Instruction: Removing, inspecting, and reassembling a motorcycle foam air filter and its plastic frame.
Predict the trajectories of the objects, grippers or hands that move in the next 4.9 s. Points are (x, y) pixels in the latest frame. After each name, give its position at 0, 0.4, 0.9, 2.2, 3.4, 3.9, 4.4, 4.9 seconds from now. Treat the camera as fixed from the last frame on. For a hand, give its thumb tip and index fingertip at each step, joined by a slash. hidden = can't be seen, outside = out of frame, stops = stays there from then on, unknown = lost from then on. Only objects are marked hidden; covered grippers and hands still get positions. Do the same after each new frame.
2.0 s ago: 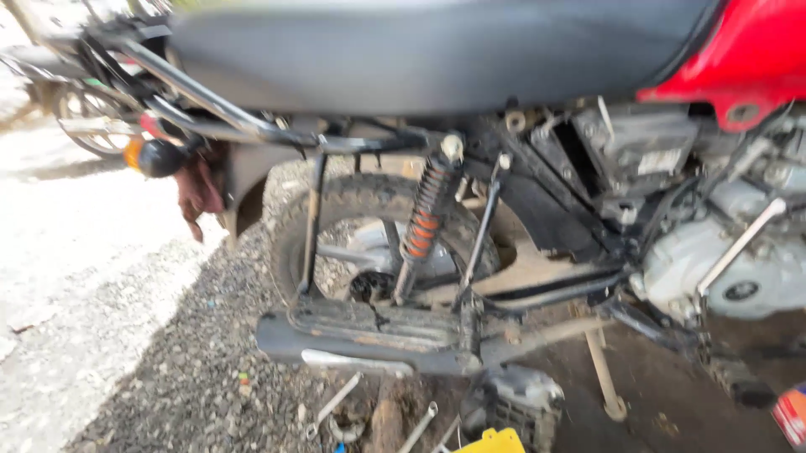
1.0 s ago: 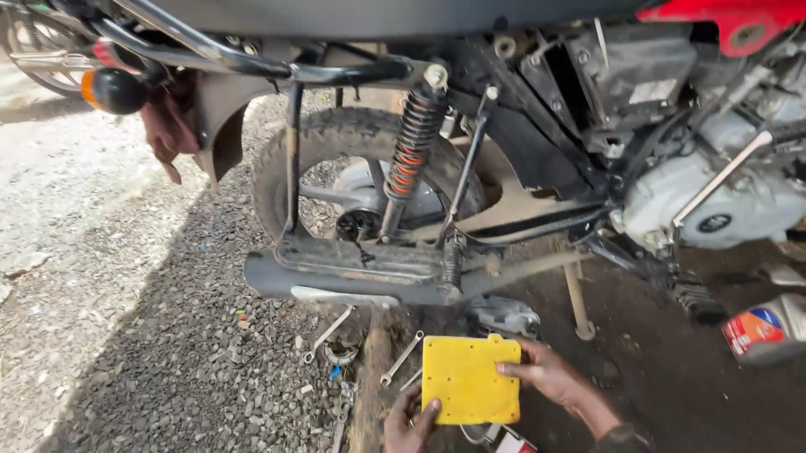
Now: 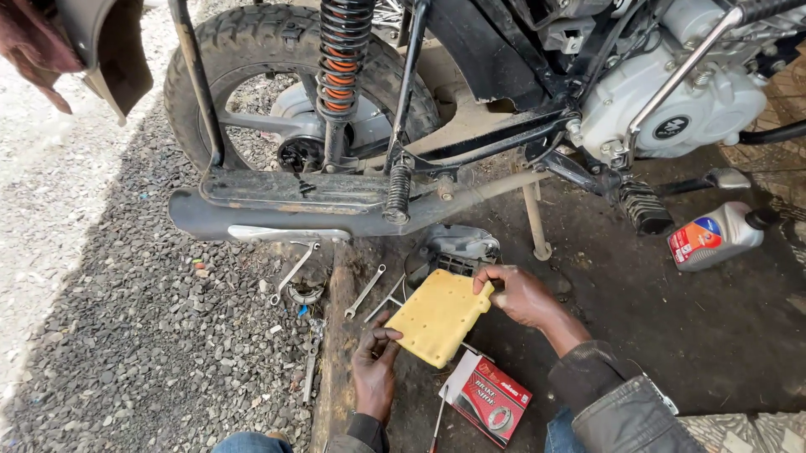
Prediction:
yellow foam air filter: (438, 317) (438, 291) (451, 285) (455, 306) stops
left hand: (399, 342)/(400, 337) (401, 335)/(394, 318) (406, 335)/(404, 321) (203, 274)/(233, 265) outside outside outside outside
right hand: (503, 300)/(479, 295) (478, 288)/(479, 268) (478, 289)/(481, 272) (222, 190)/(255, 199) outside outside outside outside/(96, 269)

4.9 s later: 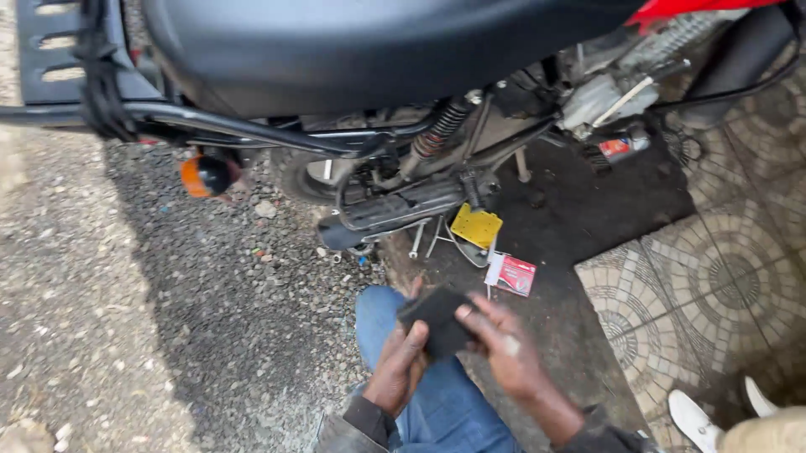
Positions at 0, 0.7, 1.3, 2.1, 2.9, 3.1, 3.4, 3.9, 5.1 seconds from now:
yellow foam air filter: (476, 226) (476, 226) (476, 226) (476, 226) (468, 227) (467, 227) (475, 220) (504, 184) (529, 190)
black cloth rag: (437, 321) (493, 303) (464, 258) (482, 247) (464, 196) (464, 196) (469, 199) (481, 224) (450, 205)
black plastic grid frame: hidden hidden hidden hidden hidden hidden hidden (509, 221) (477, 208)
left hand: (424, 323)/(418, 281) (469, 284)/(473, 304) (461, 253)/(461, 248) (477, 238)/(464, 235) (473, 206)/(467, 177) (473, 213)/(465, 177) (475, 214)/(467, 179) (491, 233)/(492, 214) (467, 213)/(448, 212)
right hand: (462, 310)/(452, 289) (492, 314)/(475, 320) (488, 257)/(464, 252) (498, 228)/(487, 248) (479, 225)/(486, 205) (480, 227)/(489, 209) (488, 216)/(490, 208) (512, 187)/(512, 185) (534, 197)/(533, 197)

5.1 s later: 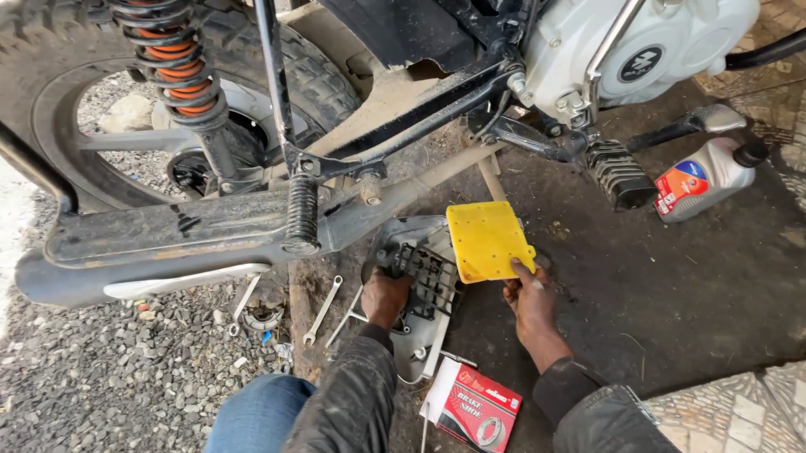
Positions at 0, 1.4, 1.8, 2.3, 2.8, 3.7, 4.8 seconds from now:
yellow foam air filter: (489, 240) (434, 262) stops
black cloth rag: (384, 264) (369, 311) (439, 283) (575, 350) (550, 329) (548, 330) (640, 363)
black plastic grid frame: (429, 274) (436, 312) (512, 259) (539, 305) (526, 296) (540, 301) (638, 322)
black plastic grid frame: (423, 289) (399, 333) (401, 328) (403, 320) stops
left hand: (408, 279)/(385, 277) (378, 316)/(372, 306) (427, 264)/(393, 258) (589, 368)/(586, 312) (556, 327)/(562, 314) (534, 338)/(532, 324) (607, 380)/(651, 369)
right hand: (509, 257)/(513, 261) (454, 291)/(463, 293) (541, 265)/(540, 272) (611, 299)/(552, 292) (572, 303)/(534, 283) (569, 297)/(554, 289) (656, 333)/(648, 315)

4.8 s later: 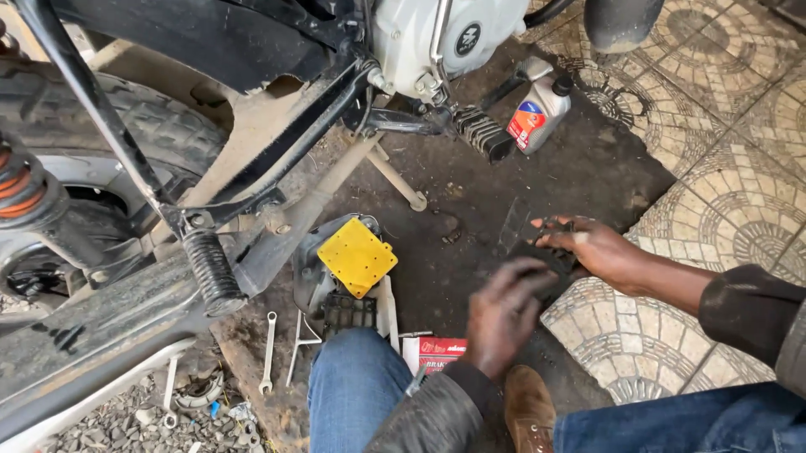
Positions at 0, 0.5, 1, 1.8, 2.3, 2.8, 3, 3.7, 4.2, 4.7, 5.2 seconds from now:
black cloth rag: (542, 271) (593, 333) (473, 257) (456, 265) (473, 278) (517, 283) (472, 263) (448, 249) (458, 259) (423, 245) (434, 256)
black plastic grid frame: (531, 239) (538, 238) (514, 234) (470, 242) (471, 248) (487, 208) (479, 207) (485, 278) (492, 265) (482, 245) (463, 228)
left hand: (525, 294)/(550, 272) (572, 335)/(581, 328) (481, 274)/(487, 259) (436, 251)/(444, 248) (466, 269)/(462, 258) (501, 283)/(499, 264) (475, 275)/(480, 256) (447, 256)/(455, 241) (456, 259)/(460, 243) (426, 252)/(420, 228) (435, 245)/(434, 229)
right hand: (544, 243)/(536, 232) (541, 223)/(534, 212) (519, 234)/(510, 224) (490, 260)/(473, 232) (488, 247)/(474, 223) (495, 216)/(483, 195) (492, 208)/(481, 190) (474, 257)/(465, 247) (486, 260)/(486, 250) (487, 237)/(481, 234) (477, 238)/(471, 228)

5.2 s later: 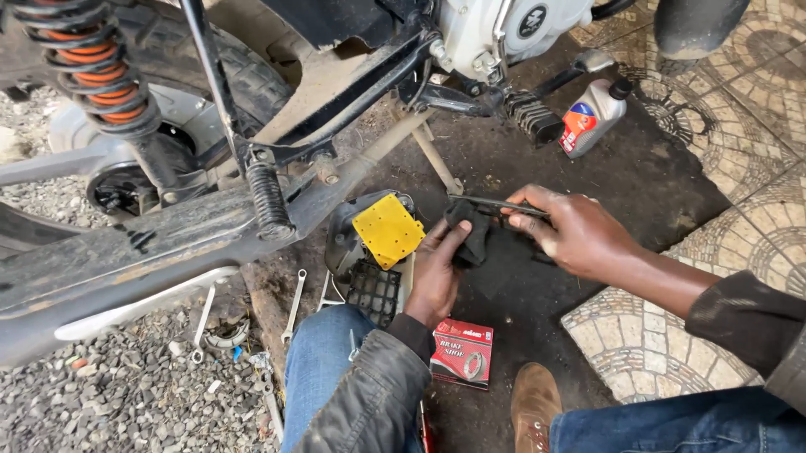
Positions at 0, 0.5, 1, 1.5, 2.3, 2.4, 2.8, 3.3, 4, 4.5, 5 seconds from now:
black cloth rag: (469, 233) (466, 245) (470, 237) (468, 243) (460, 235) (428, 224) (486, 222) (473, 231) (503, 236) (500, 238) (492, 267)
black plastic grid frame: (501, 208) (495, 226) (501, 212) (487, 203) (503, 199) (501, 209) (514, 247) (514, 246) (523, 213) (518, 216) (486, 214)
left hand: (471, 222)/(472, 208) (468, 238)/(462, 214) (472, 248)/(464, 217) (449, 228)/(450, 219) (452, 248)/(444, 206) (440, 229)/(426, 210) (473, 252)/(473, 206) (460, 234)/(473, 224) (484, 246)/(498, 230) (496, 260)/(504, 235) (489, 243)/(481, 248)
right hand: (514, 219)/(509, 209) (508, 216)/(499, 208) (512, 203)/(501, 196) (507, 211)/(498, 196) (531, 201)/(528, 160) (526, 202)/(522, 165) (506, 187)/(483, 229) (503, 189)/(478, 235) (522, 168)/(503, 197) (503, 174)/(500, 196) (485, 221)/(476, 165)

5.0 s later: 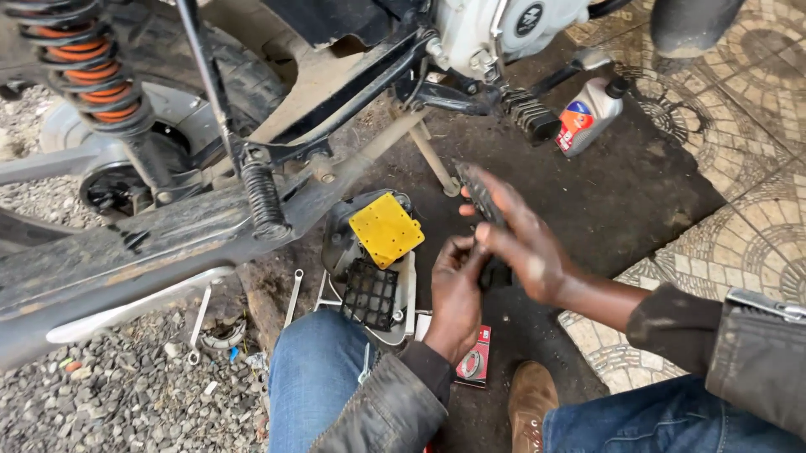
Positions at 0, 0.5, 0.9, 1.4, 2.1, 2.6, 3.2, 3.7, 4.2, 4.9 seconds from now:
black cloth rag: (491, 264) (482, 205) (521, 233) (464, 186) (460, 195) (520, 223) (474, 232) (452, 228) (472, 258) (485, 232)
black plastic grid frame: (485, 211) (533, 192) (522, 191) (510, 241) (521, 211) (533, 197) (544, 175) (527, 214) (494, 231) (527, 201)
left hand: (488, 241)/(480, 246) (473, 229)/(483, 213) (500, 261)/(517, 241) (465, 210)/(456, 175) (458, 211)/(451, 179) (509, 258)/(529, 229) (474, 243)/(491, 215) (470, 238)/(473, 212) (457, 220)/(464, 217) (478, 222)/(481, 210)
right hand: (484, 218)/(475, 162) (538, 131)/(496, 152) (526, 151)/(487, 170) (498, 197)/(476, 230) (530, 153)/(475, 189) (546, 136)/(498, 160) (553, 136)/(504, 141) (515, 181)/(490, 214) (505, 260)/(464, 204) (519, 196)/(482, 159)

